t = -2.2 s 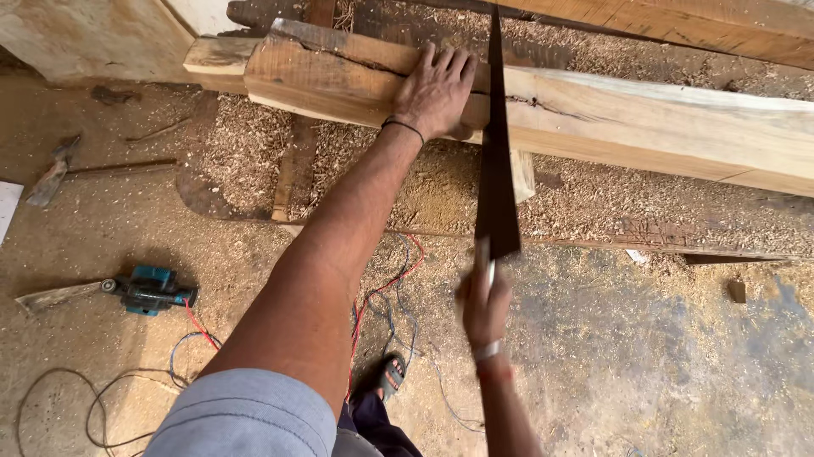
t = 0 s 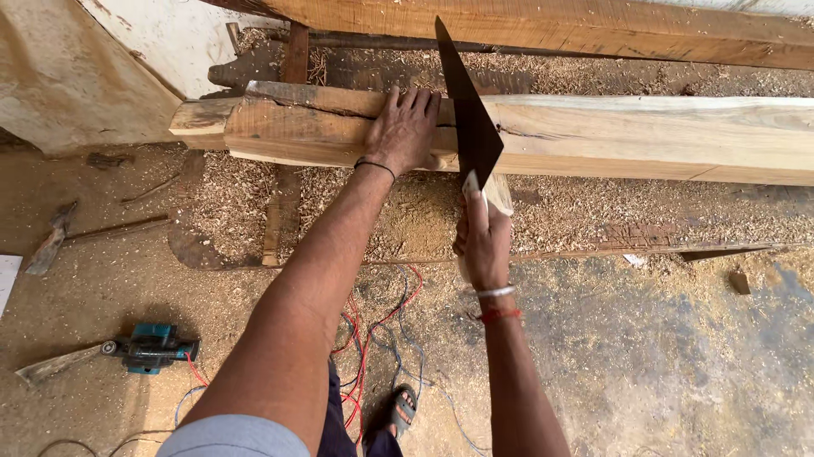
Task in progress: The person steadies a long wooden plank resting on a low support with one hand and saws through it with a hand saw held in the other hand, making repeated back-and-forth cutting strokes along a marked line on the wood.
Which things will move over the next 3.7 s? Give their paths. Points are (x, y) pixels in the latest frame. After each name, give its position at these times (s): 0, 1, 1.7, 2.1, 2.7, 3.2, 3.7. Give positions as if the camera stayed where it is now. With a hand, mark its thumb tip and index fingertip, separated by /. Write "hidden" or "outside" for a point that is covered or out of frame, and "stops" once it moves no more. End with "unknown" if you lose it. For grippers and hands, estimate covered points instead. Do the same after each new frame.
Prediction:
hand saw with dark blade: (474, 133) (489, 196) (480, 157) (493, 256) (491, 250) (482, 283) (476, 248)
left hand: (441, 173)/(432, 93) (446, 171)/(436, 88) (445, 168)/(437, 88) (441, 146)/(440, 86) (449, 153)/(442, 82) (449, 160)/(440, 82) (446, 153)/(443, 80)
right hand: (477, 213)/(461, 224) (488, 271)/(470, 264) (484, 225)/(469, 253) (486, 344)/(474, 323) (480, 347)/(479, 321) (476, 371)/(460, 355) (470, 332)/(458, 314)

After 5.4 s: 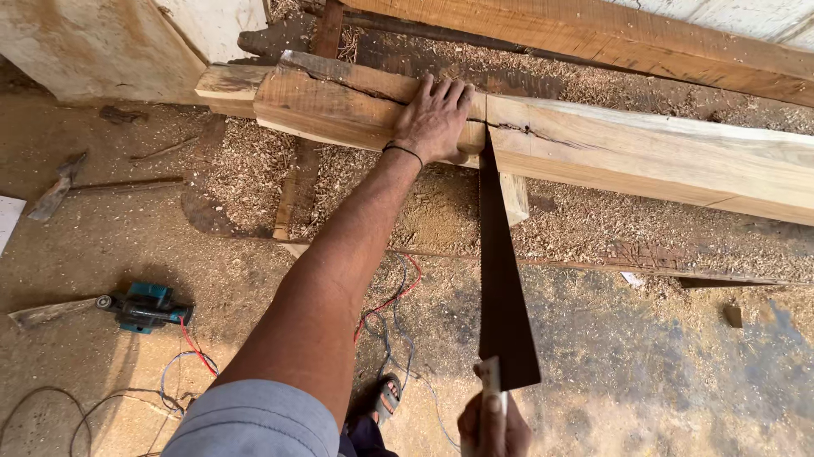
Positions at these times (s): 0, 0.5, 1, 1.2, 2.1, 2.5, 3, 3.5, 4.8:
hand saw with dark blade: (501, 282) (507, 216) (504, 157) (517, 278) (505, 125) (495, 245) (480, 284) (472, 259) (496, 133)
left hand: (462, 163)/(466, 84) (464, 162)/(466, 83) (464, 165)/(464, 86) (464, 160)/(470, 83) (462, 163)/(466, 83) (455, 135)/(468, 82) (457, 166)/(459, 89) (454, 159)/(457, 88) (454, 157)/(459, 87)
right hand: (496, 399)/(476, 378) (483, 305)/(489, 274) (487, 242)/(491, 209) (514, 381)/(486, 371) (501, 194)/(482, 206) (474, 343)/(480, 313) (465, 373)/(448, 359) (453, 340)/(437, 326) (487, 210)/(469, 216)

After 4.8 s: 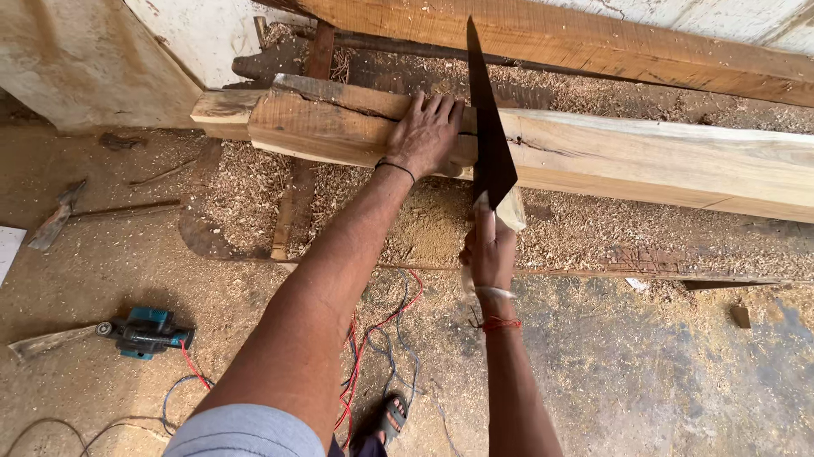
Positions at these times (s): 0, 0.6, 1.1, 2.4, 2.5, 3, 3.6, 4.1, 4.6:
hand saw with dark blade: (492, 146) (490, 165) (489, 170) (486, 166) (464, 248) (481, 283) (502, 208) (498, 153) (499, 141)
left hand: (452, 171)/(453, 102) (446, 132)/(460, 99) (446, 136)/(460, 97) (444, 136)/(458, 98) (451, 166)/(453, 102) (463, 181)/(455, 102) stops
right hand: (486, 223)/(469, 229) (481, 248)/(471, 236) (482, 246)/(460, 257) (473, 248)/(457, 253) (449, 310)/(438, 309) (469, 377)/(448, 376) (489, 299)/(494, 268) (482, 236)/(500, 209) (497, 210)/(481, 217)

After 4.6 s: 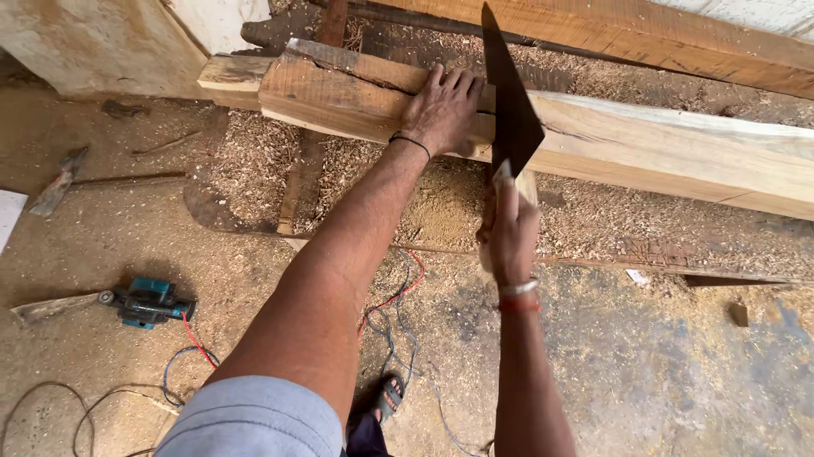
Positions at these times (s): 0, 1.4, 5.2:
hand saw with dark blade: (514, 121) (502, 224) (509, 126)
left hand: (471, 157)/(472, 76) (469, 133)/(481, 64) (467, 159)/(469, 79)
right hand: (507, 192)/(491, 198) (489, 311)/(481, 285) (504, 207)/(489, 202)

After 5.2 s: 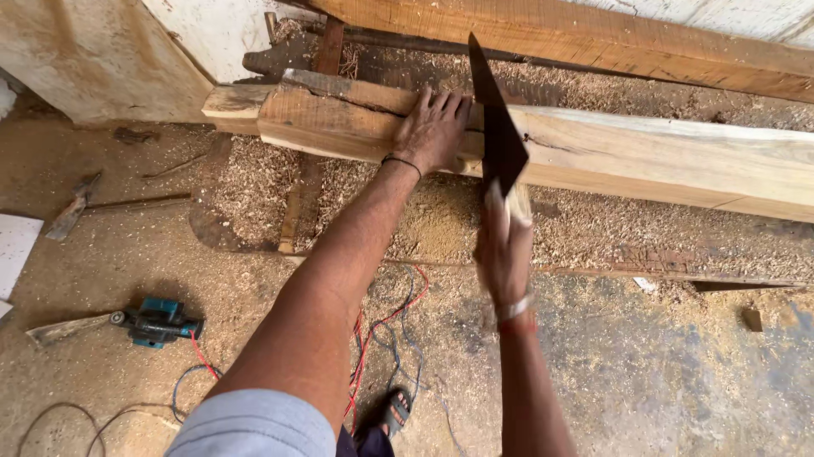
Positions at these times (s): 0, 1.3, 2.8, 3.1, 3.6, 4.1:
hand saw with dark blade: (501, 142) (504, 141) (513, 275) (503, 151) (503, 149) (500, 218)
left hand: (463, 174)/(462, 97) (466, 172)/(462, 101) (466, 168)/(466, 94) (464, 174)/(463, 98) (461, 163)/(464, 92) (460, 144)/(473, 82)
right hand: (499, 220)/(485, 215) (499, 216)/(490, 218) (506, 364)/(476, 362) (485, 222)/(474, 222) (500, 226)/(483, 237) (483, 299)/(487, 267)

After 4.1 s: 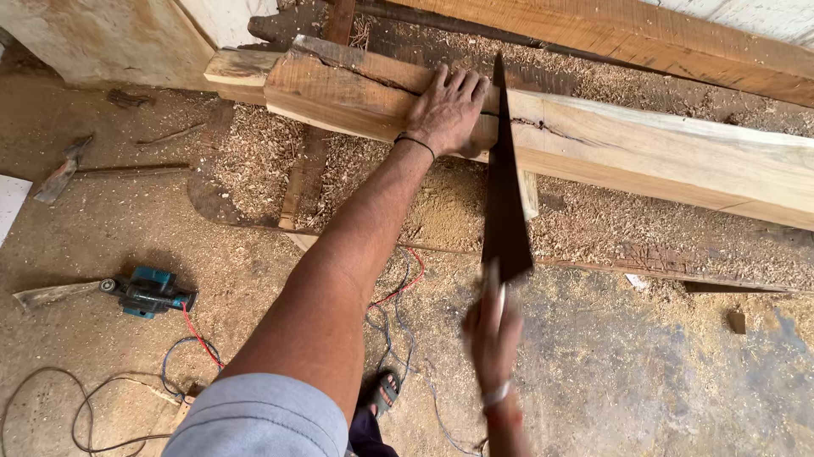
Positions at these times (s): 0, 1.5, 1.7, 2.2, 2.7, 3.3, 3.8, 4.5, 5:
hand saw with dark blade: (505, 206) (487, 221) (483, 258) (476, 271) (475, 261) (515, 252) (521, 256) (520, 194) (523, 256)
left hand: (467, 128)/(486, 64) (466, 129)/(479, 73) (468, 141)/(476, 76) (474, 151)/(475, 76) (470, 148)/(476, 77) (470, 155)/(482, 76) (475, 162)/(480, 78) stops
right hand: (482, 286)/(488, 255) (463, 306)/(463, 283) (467, 330)/(446, 326) (455, 343)/(438, 336) (458, 321)/(446, 306) (499, 349)/(489, 334) (502, 345)/(504, 325) (500, 286)/(507, 252) (504, 347)/(489, 337)

